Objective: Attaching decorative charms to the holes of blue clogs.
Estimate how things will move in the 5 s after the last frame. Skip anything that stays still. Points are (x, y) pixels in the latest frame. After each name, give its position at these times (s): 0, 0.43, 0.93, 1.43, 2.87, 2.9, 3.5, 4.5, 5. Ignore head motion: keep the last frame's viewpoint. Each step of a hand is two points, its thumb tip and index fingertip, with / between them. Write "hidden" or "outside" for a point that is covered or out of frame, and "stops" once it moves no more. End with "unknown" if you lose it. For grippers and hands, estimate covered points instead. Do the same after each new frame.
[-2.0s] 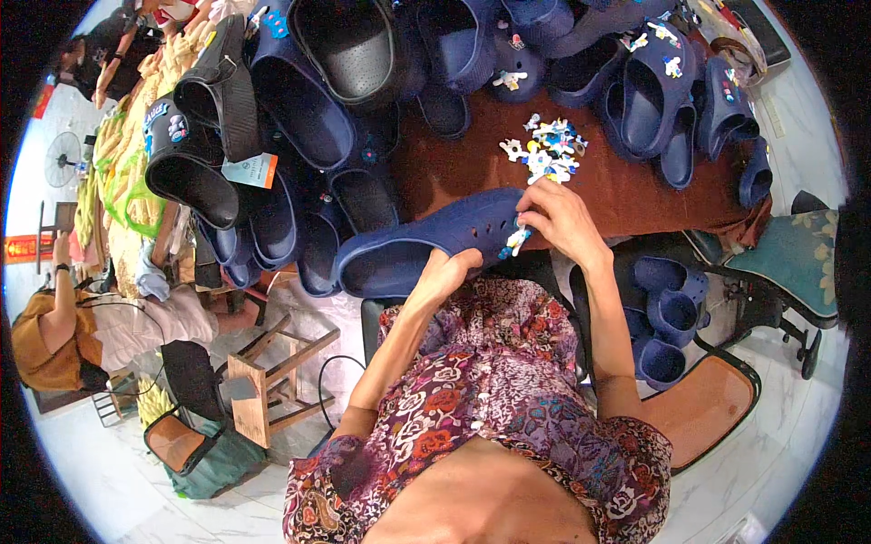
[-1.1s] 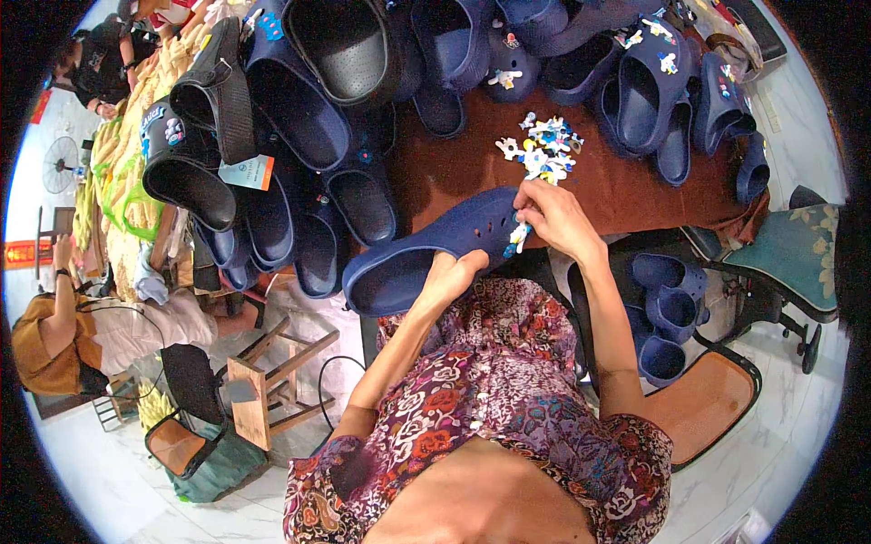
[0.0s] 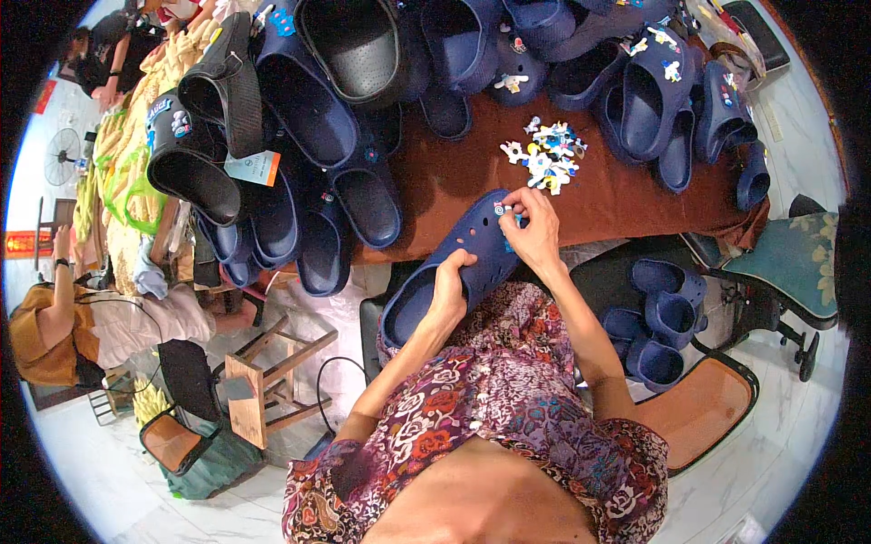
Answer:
navy blue clog: (455, 264) (456, 263) (457, 262) (457, 262) (466, 254) (467, 255) (467, 255) (459, 235) (446, 240)
small pink and white charm: (499, 208) (499, 207) (497, 208) (504, 208) (498, 207) (497, 207) (498, 205) (484, 181) hidden
yellow ring charm: hidden hidden hidden hidden (552, 184) (551, 184) (548, 192) (542, 194) (479, 191)
left hand: (468, 257)/(478, 250) (469, 254)/(476, 236) (468, 252)/(475, 237) (473, 257)/(479, 255) (464, 258)/(471, 242) (465, 257)/(471, 241) (458, 249)/(471, 235) (449, 215)/(464, 210) (449, 207)/(465, 219)
right hand: (508, 213)/(510, 204) (515, 211)/(514, 201) (507, 212)/(509, 201) (505, 212)/(511, 200) (554, 192)/(559, 181) (553, 192)/(558, 180) (547, 200)/(553, 189) (544, 198)/(546, 192) (489, 191)/(487, 184)

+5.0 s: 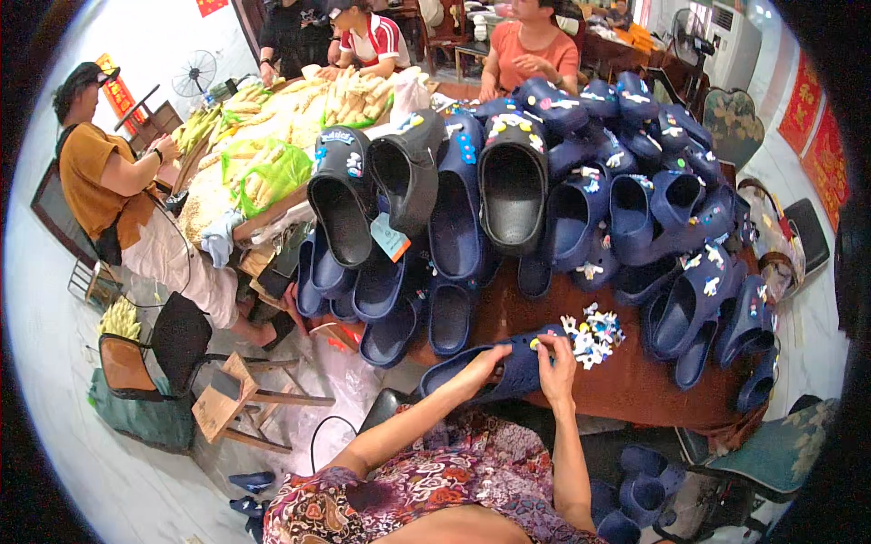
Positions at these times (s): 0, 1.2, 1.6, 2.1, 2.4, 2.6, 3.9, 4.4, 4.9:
yellow ring charm: (535, 344) hidden hidden (550, 335) (549, 335) (549, 337) (541, 335) stops
left hand: (508, 346)/(513, 361) (543, 334)/(546, 326) (546, 337)/(549, 332) (545, 337)/(547, 329) (542, 336)/(543, 329) (542, 339)/(542, 333) (541, 336)/(538, 331) (536, 335)/(534, 329) (516, 329)/(520, 316)

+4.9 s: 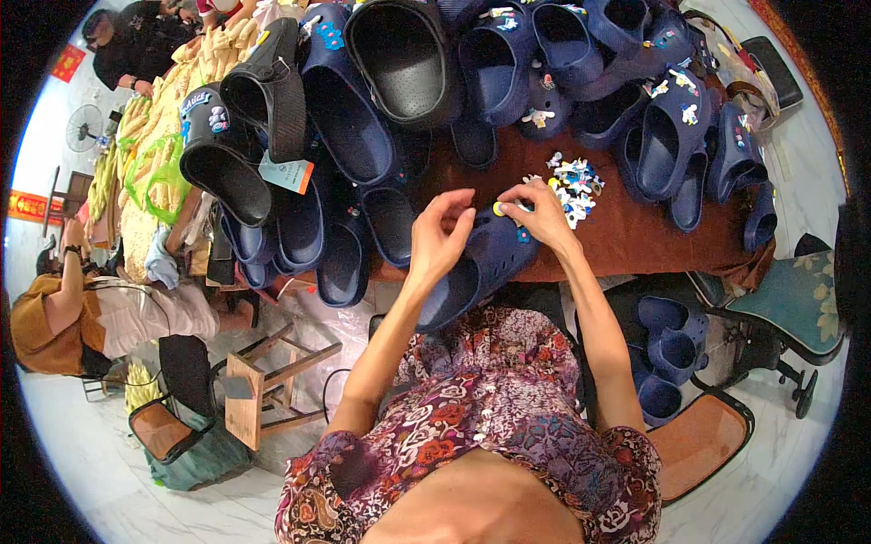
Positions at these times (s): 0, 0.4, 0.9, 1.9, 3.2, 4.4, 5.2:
navy blue clog: (479, 261) (475, 263) (471, 262) (457, 273) (454, 286) (466, 285) (468, 279)
yellow ring charm: (499, 209) (497, 209) (495, 213) (520, 236) (518, 248) (506, 243) (503, 238)
left hand: (469, 213)/(468, 196) (477, 261)/(476, 266) (481, 244)/(495, 230) (514, 261)/(513, 251) (512, 283)/(511, 258) (482, 268)/(497, 257) (471, 251)/(487, 248)
right hand: (501, 208)/(506, 200) (501, 209)/(505, 200) (499, 214)/(504, 205) (524, 238)/(525, 223) (519, 254)/(525, 242) (507, 254)/(504, 239) (504, 245)/(504, 231)

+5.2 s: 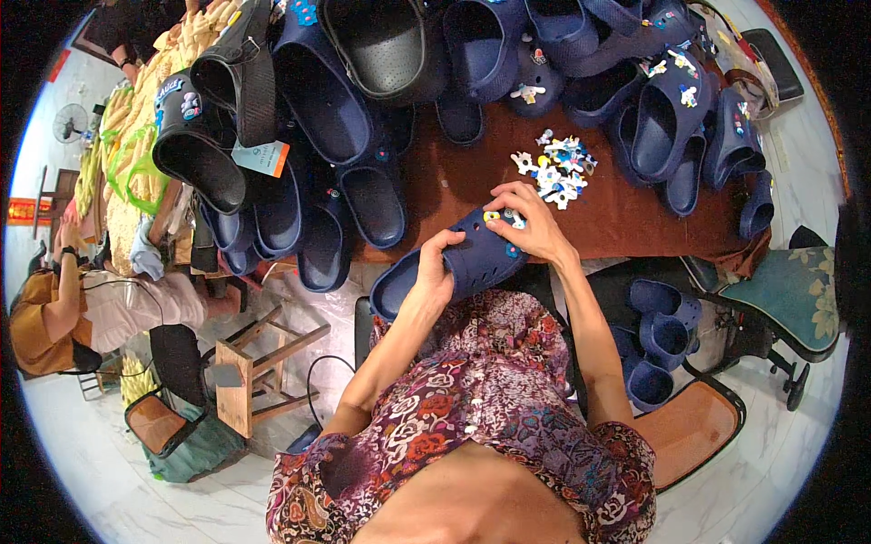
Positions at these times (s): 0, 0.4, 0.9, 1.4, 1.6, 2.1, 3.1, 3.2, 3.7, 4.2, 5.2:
navy blue clog: (455, 261) (452, 261) (453, 252) (460, 242) (459, 243) (461, 241) (457, 246) stops
small pink and white charm: hidden hidden hidden (499, 193) (499, 193) (500, 193) (480, 201) (482, 202) (492, 200) hidden hidden
yellow ring charm: (491, 218) (491, 217) (490, 207) (479, 200) (481, 202) (482, 200) (462, 213) (464, 213) (474, 210) (484, 212) (488, 226)
blue flower charm: hidden hidden hidden hidden hidden hidden (547, 190) (547, 190) (548, 191) (465, 231) (468, 237)
left hand: (457, 232)/(474, 228) (459, 230)/(476, 228) (463, 217)/(477, 219) (449, 219)/(465, 217) (442, 219)/(460, 217) (444, 219)/(456, 219) (428, 239)/(443, 233) (429, 238)/(444, 233) (441, 236)/(454, 232) (454, 236)/(463, 235) (472, 245)/(466, 237)
right hand: (492, 225)/(492, 210) (492, 223)/(490, 209) (497, 210)/(499, 191) (583, 209)/(589, 193) (585, 198)/(589, 183) (579, 199)/(584, 186) (549, 204)/(558, 184) (545, 203)/(554, 184) (546, 202)/(551, 193) (479, 238)/(477, 226) (483, 247)/(481, 233)

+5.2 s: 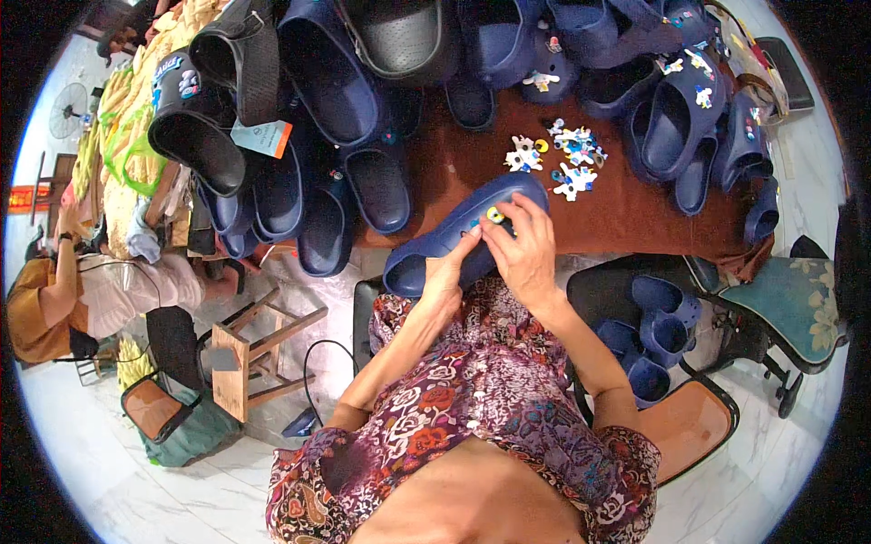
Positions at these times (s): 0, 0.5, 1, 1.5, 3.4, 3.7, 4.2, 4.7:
small pink and white charm: hidden (512, 207) (515, 192) (508, 188) hidden (506, 181) (482, 172) (475, 161)
yellow ring charm: (495, 214) (491, 215) (494, 201) (489, 197) (507, 214) (486, 192) (468, 186) (463, 177)
blue flower charm: (475, 224) (474, 226) (478, 212) (475, 210) (490, 226) (472, 208) (456, 203) (455, 193)
small pink and white charm: hidden hidden hidden hidden (473, 231) (456, 213) (444, 213) (442, 205)
left hand: (478, 232)/(472, 224) (472, 234)/(464, 223) (470, 239)/(471, 224) (439, 224)/(460, 217) (476, 232)/(469, 224) (457, 211)/(466, 210) (464, 230)/(471, 218) (474, 229)/(479, 221)
right hand: (489, 235)/(488, 221) (485, 253)/(481, 227) (496, 234)/(491, 210) (557, 185)/(565, 172) (520, 207)/(513, 200) (544, 200)/(548, 183) (520, 190)/(525, 172) (556, 162)/(548, 144)

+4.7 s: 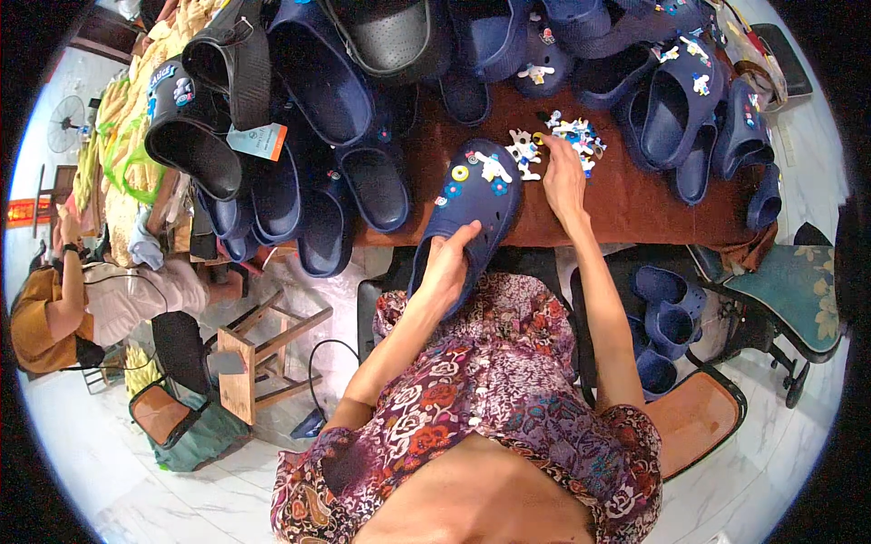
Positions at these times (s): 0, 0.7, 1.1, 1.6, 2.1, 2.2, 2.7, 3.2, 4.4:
small pink and white charm: (472, 156) (472, 156) (471, 156) (471, 158) (472, 162) (472, 164) (462, 161) (443, 162) (434, 162)
yellow ring charm: (460, 173) (461, 172) (460, 172) (460, 176) (461, 180) (462, 181) (454, 179) (437, 182) (427, 182)
blue flower charm: (453, 189) (453, 189) (453, 189) (452, 192) (454, 199) (454, 199) (448, 198) (434, 200) (425, 201)
small pink and white charm: (441, 201) (441, 200) (440, 201) (440, 204) (442, 211) (442, 212) (438, 210) (427, 215) (418, 215)
yellow ring charm: (539, 137) (543, 141) (506, 218) (505, 221) (501, 226) (500, 226) (499, 219) (489, 214) (483, 211)
left hand: (474, 224)/(478, 217) (485, 226)/(480, 217) (483, 228)/(482, 216) (485, 234)/(480, 215) (485, 245)/(479, 224) (486, 248)/(481, 227) (487, 243)/(483, 221) (478, 238)/(472, 218) (464, 240)/(463, 227)
right hand: (554, 155)/(545, 137) (548, 148)/(547, 138) (515, 219)/(510, 207) (512, 219)/(510, 211) (506, 225)/(511, 222) (505, 225)/(512, 222) (503, 217)/(507, 215) (489, 222)/(495, 207) (580, 163)/(590, 146)

